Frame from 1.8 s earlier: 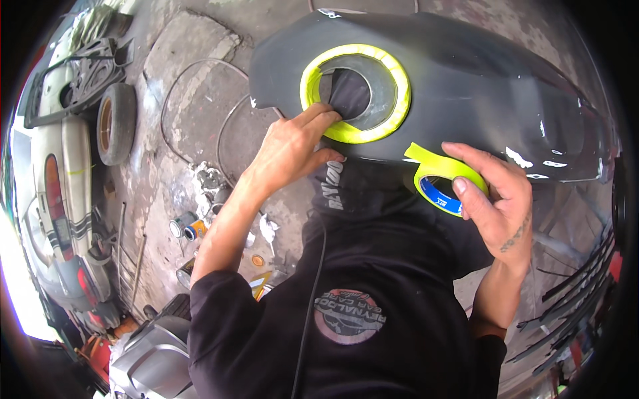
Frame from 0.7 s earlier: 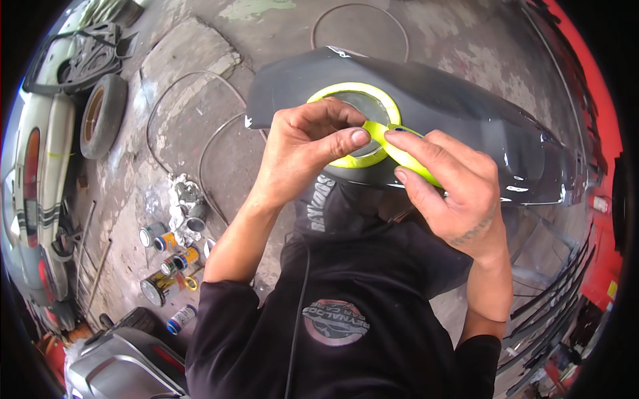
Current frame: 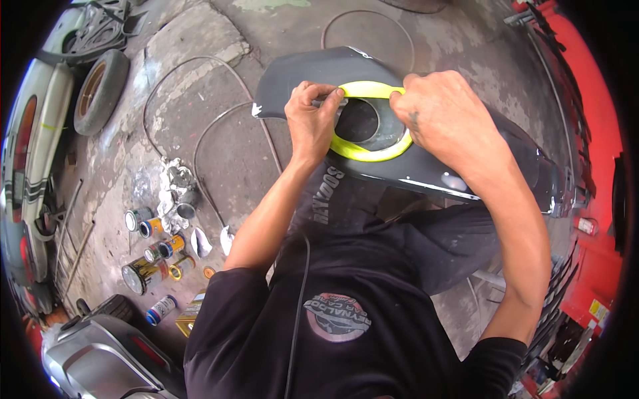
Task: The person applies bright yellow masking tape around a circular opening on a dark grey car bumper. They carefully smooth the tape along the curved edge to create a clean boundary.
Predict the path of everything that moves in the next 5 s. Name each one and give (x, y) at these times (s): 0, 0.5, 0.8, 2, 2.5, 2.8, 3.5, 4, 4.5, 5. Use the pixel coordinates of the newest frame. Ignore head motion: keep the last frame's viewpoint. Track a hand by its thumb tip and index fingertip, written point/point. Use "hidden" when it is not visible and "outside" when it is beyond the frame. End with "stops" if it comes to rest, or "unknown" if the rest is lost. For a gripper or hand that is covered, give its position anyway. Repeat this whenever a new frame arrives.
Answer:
roll of yellow masking tape: (424, 100) (419, 98) (428, 99) (444, 95) (449, 90) (477, 59) (460, 83) (413, 76) stops
left hand: (341, 95)/(336, 93) (343, 98)/(336, 96) (343, 97)/(332, 95) (374, 94)/(358, 81) (386, 96)/(367, 82) (390, 98)/(372, 85) (382, 88)/(360, 83) (370, 84)/(364, 81) (352, 86)/(350, 82) (337, 91)/(339, 84)
right hand: (414, 111)/(417, 115) (411, 114)/(414, 118) (407, 118)/(410, 121) (430, 115)/(423, 102) (432, 114)/(427, 100) (469, 88)/(460, 76) (454, 94)/(441, 80) (395, 79)/(393, 76) (386, 79)/(393, 79) (387, 79)/(393, 80)

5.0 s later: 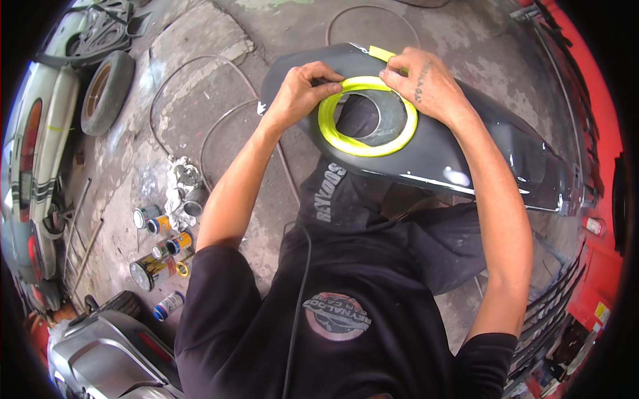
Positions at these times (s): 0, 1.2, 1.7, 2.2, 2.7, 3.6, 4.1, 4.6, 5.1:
roll of yellow masking tape: (409, 69) (431, 70) (435, 83) (419, 95) (409, 101) (438, 100) (460, 103) (452, 106) (466, 118)
left hand: (338, 89)/(339, 82) (391, 81)/(348, 76) (374, 77)/(372, 63) (339, 94)/(334, 91) (341, 97)/(336, 96) (343, 98)/(336, 83) (347, 94)/(336, 84) (364, 93)/(347, 79) (374, 95)/(351, 78)
right hand: (386, 75)/(393, 76) (430, 82)/(409, 58) (430, 106)/(397, 62) (428, 114)/(404, 95) (396, 134)/(396, 128) (429, 134)/(416, 116) (441, 126)/(434, 112) (432, 133)/(422, 110) (453, 139)/(449, 126)

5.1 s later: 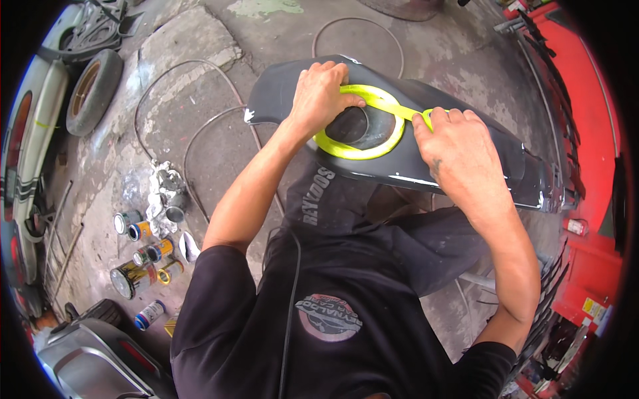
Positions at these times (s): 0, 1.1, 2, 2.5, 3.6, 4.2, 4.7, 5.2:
roll of yellow masking tape: (449, 124) (450, 127) (461, 141) (476, 182) (427, 115) (418, 108) (429, 110) (443, 113)
left hand: (361, 102)/(339, 85) (385, 112)/(361, 84) (392, 106)/(365, 88) (391, 109)/(368, 86) (373, 105)/(372, 108) (356, 98)/(351, 98) (370, 97)/(361, 93) (380, 100)/(366, 90)
right hand: (437, 143)/(433, 131) (439, 149)/(435, 135) (446, 155)/(447, 151) (465, 192)/(465, 165) (426, 126)/(410, 105) (411, 115)/(404, 104) (423, 121)/(420, 109) (436, 126)/(433, 115)

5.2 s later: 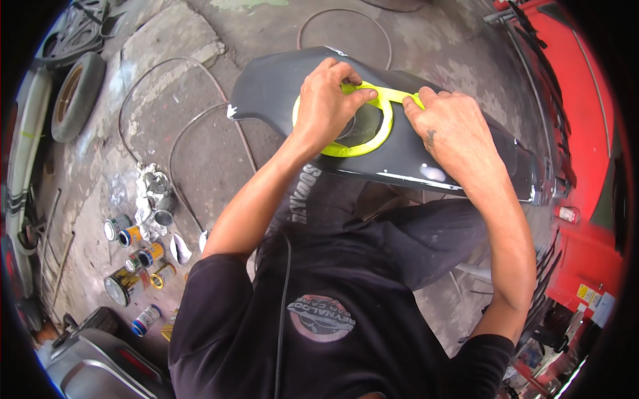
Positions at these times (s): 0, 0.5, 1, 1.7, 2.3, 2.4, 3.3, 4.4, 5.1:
roll of yellow masking tape: (435, 108) (441, 98) (492, 83) (486, 123) (487, 130) (485, 128) (488, 146) (439, 160) (406, 156)
left hand: (369, 94)/(354, 84) (376, 100)/(363, 83) (369, 87)/(363, 83) (359, 91)/(367, 86) (351, 88)/(345, 80) (350, 90)/(348, 81) (361, 94)/(369, 85) (320, 94)/(314, 80) (351, 124)/(349, 129)
right hand: (428, 121)/(425, 110) (430, 115)/(426, 105) (493, 95)/(476, 70) (475, 127)/(470, 104) (483, 125)/(483, 101) (481, 123)/(480, 99) (486, 139)/(489, 115) (436, 159)/(435, 129) (394, 166)/(381, 135)

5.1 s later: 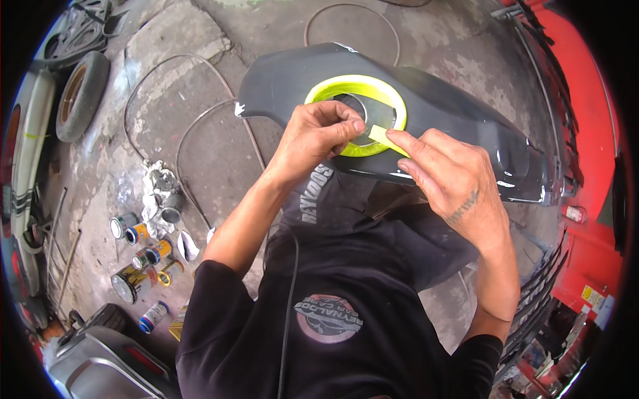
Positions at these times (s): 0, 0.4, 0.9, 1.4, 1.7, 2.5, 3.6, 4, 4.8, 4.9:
roll of yellow masking tape: (419, 157) (416, 153) (444, 140) (421, 130) (418, 129) (435, 146) (438, 139) (445, 139) stops
left hand: (362, 123)/(360, 127) (370, 126)/(366, 128) (343, 99)/(336, 96) (344, 97)/(336, 95) (344, 96)/(335, 95) (342, 94)/(334, 74) (363, 99)/(357, 65) (369, 102)/(358, 64) (379, 104)/(361, 71) (381, 105)/(363, 73)
right hand: (407, 166)/(395, 135) (403, 163)/(386, 128) (446, 157)/(421, 126) (420, 147)/(417, 137) (416, 145)/(413, 135) (427, 162)/(427, 157) (432, 156)/(434, 151) (437, 155)/(437, 148) (442, 155)/(444, 150) (442, 155)/(443, 150)

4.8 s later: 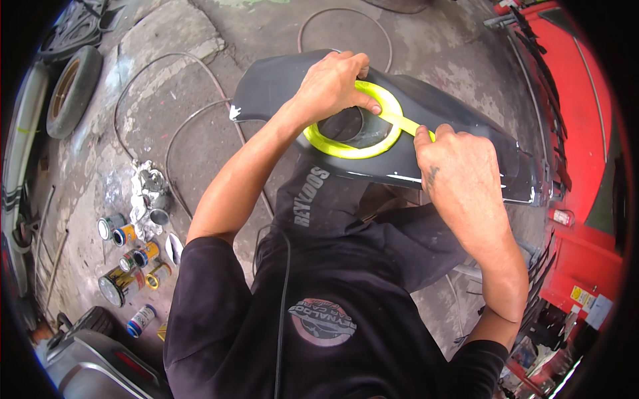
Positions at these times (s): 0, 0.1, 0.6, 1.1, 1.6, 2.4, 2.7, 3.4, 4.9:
roll of yellow masking tape: (444, 146) (444, 146) (443, 146) (443, 146) (411, 152) (453, 143) (437, 138) (441, 140) (459, 145)
left hand: (374, 109)/(357, 76) (376, 110)/(359, 77) (388, 107)/(366, 79) (374, 106)/(367, 80) (363, 102)/(360, 80) (366, 105)/(361, 80) (369, 104)/(364, 80) (359, 101)/(361, 78) (367, 104)/(361, 77)
right hand: (436, 160)/(438, 155) (436, 160)/(438, 155) (435, 160)/(436, 155) (435, 158)/(436, 154) (404, 177)/(397, 154) (442, 154)/(443, 142) (427, 153)/(428, 145) (429, 157)/(424, 143) (449, 154)/(447, 132)

